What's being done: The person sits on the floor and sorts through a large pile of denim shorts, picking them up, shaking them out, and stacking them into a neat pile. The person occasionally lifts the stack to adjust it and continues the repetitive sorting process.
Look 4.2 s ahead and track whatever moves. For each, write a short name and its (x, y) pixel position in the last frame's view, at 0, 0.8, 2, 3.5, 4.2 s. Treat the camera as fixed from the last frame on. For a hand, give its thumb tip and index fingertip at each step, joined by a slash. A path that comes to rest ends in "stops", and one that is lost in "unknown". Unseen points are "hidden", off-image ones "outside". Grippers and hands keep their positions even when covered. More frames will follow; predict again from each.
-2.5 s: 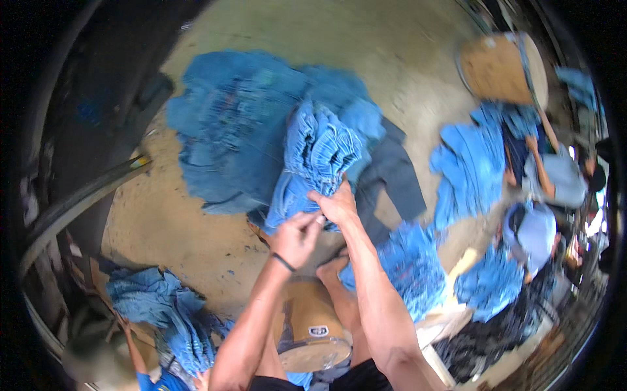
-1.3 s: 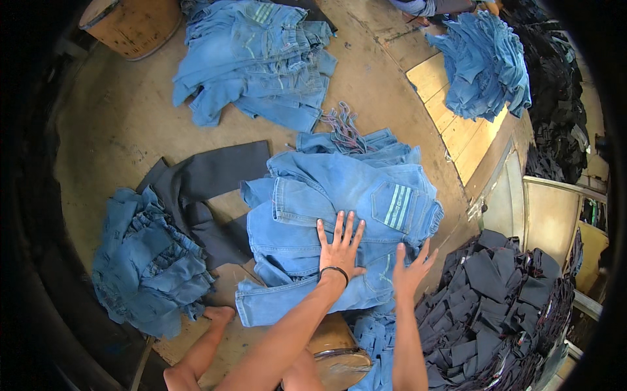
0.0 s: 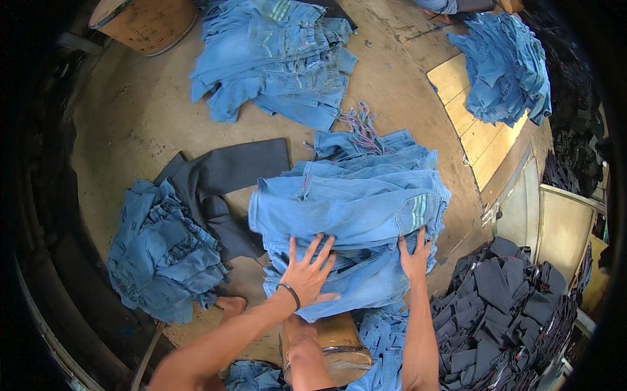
bunch of light blue denim shorts: (348, 233) (364, 226) stops
bunch of elastic-waist denim shorts: (162, 249) (162, 249) (162, 249) (173, 264) (172, 262)
left hand: (332, 285)/(337, 254) (308, 297)/(292, 273) (240, 339)/(247, 333) (170, 250)/(178, 252) (333, 147)/(332, 145)
right hand: (399, 239)/(424, 225) (390, 269)/(412, 257) (68, 216)/(71, 202) (132, 259)/(124, 269) (154, 274)/(149, 281)

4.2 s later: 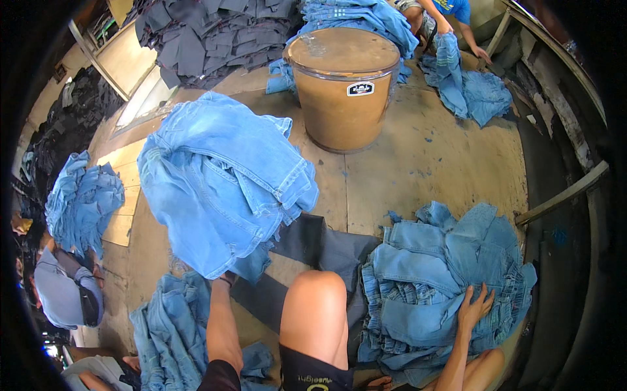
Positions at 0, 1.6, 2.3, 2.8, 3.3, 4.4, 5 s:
bunch of elastic-waist denim shorts: (451, 279) (458, 288) (477, 297) (478, 293) (473, 292) (553, 240) (484, 275)
left hand: (218, 255)/(221, 257) (385, 296)/(384, 281) (483, 283)/(475, 282) (484, 285)/(478, 282) (488, 291)/(475, 286) (537, 263)/(528, 227) (425, 267)/(411, 252)
right hand: (472, 287)/(486, 283) (494, 318)/(505, 320) (488, 320)/(501, 321) (492, 322)/(503, 317) (502, 311)/(502, 302) (537, 255)/(544, 235) (475, 278)/(484, 276)

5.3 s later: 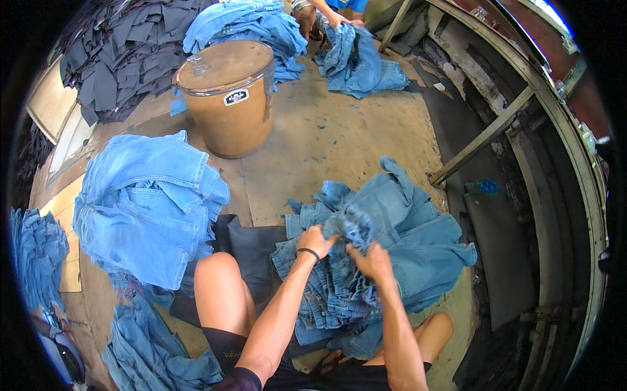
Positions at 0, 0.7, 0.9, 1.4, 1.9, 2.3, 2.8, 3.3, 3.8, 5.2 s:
bunch of elastic-waist denim shorts: (377, 235) (390, 231) (381, 244) (405, 234) (447, 223) (398, 229) (417, 246) (378, 239) hidden (153, 193)
left hand: (338, 237)/(324, 232) (329, 244)/(314, 240) (342, 232)/(338, 234) (345, 254)/(328, 238) (366, 246)/(353, 243) (378, 255)/(372, 247) (393, 243)/(385, 225) (361, 242)/(365, 209) unknown
right hand: (347, 250)/(368, 243) (380, 249)/(399, 228) (331, 265)/(371, 234) (408, 242)/(421, 225) (460, 236)/(475, 205) (378, 268)/(411, 255) (442, 265)/(446, 251) (421, 270)/(406, 270) unknown

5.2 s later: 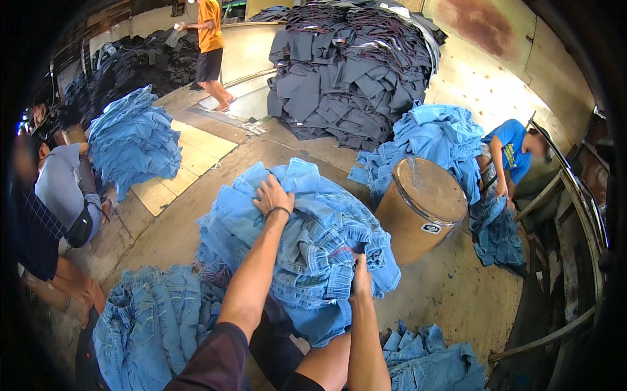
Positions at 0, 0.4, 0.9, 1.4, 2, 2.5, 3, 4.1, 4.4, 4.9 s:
bunch of elastic-waist denim shorts: (304, 235) (304, 239) (305, 246) (314, 245) (307, 245) stops
bunch of green-striped denim shorts: (431, 362) (431, 362) (431, 362) (431, 362) outside outside (431, 389) outside outside outside
left hand: (289, 193)/(274, 177) (318, 192)/(304, 173) (284, 175)/(271, 169) (343, 265)/(337, 244) (393, 373)/(383, 363) (409, 375)/(403, 370) (386, 382)/(378, 376) (399, 389)/(401, 383) outside/(414, 385) outside/(405, 377)
right hand: (353, 257)/(347, 259) (330, 241)/(356, 225) (330, 257)/(354, 239) (396, 289)/(413, 280) outside/(422, 390) outside/(429, 388) outside outside outside outside

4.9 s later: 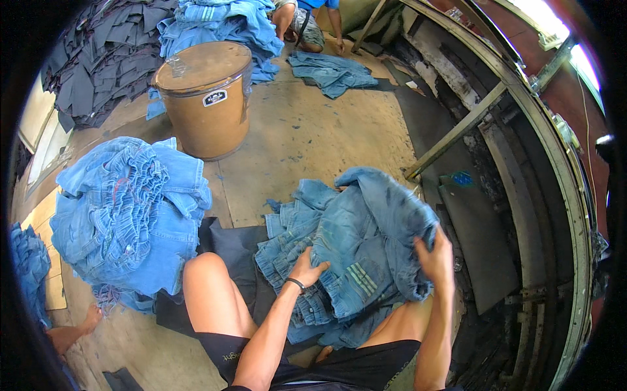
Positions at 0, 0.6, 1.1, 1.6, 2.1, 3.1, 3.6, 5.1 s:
bunch of green-striped denim shorts: (392, 235) (416, 227) (376, 233) (369, 246) (367, 246) (380, 241) (377, 232) (45, 186)
left hand: (329, 263)/(320, 248) (324, 268)/(311, 257) (331, 261)/(321, 259) (345, 282)/(335, 258) (339, 257)/(336, 265) (336, 260)/(319, 250) (358, 248)/(347, 238) (96, 234)/(94, 238)
right hand: (410, 243)/(419, 227) (442, 230)/(448, 222) (360, 272)/(369, 243) (357, 268)/(362, 256) (342, 280)/(363, 255) (379, 265)/(382, 251) (362, 273)/(384, 254) unknown

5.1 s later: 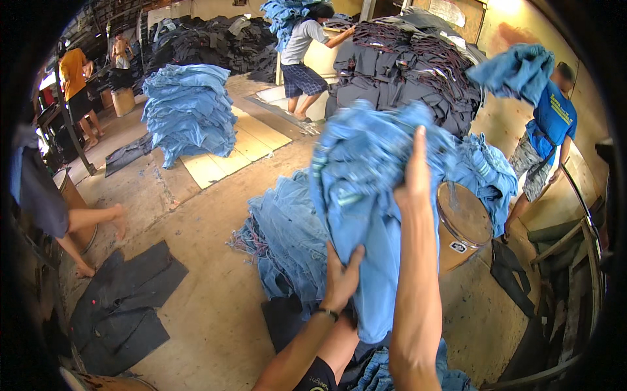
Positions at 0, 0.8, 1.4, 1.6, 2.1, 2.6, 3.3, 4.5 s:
bunch of green-striped denim shorts: (377, 191) (350, 227) (342, 223) (340, 219) (340, 230) (343, 244) (368, 258) (368, 258)
pair of blue denim shorts: hidden hidden hidden hidden hidden (437, 381) outside outside
left hand: (360, 251)/(339, 240) (386, 200)/(376, 178) (337, 188)/(328, 166) (351, 191)/(347, 174) (368, 222)/(372, 207) (364, 205)/(369, 200) outside/(387, 381) outside
right hand: (422, 139)/(403, 145) (378, 254)/(404, 230) (337, 229)/(360, 211) (352, 225)/(373, 207) (363, 238)/(379, 224) (390, 302)/(401, 297) outside outside

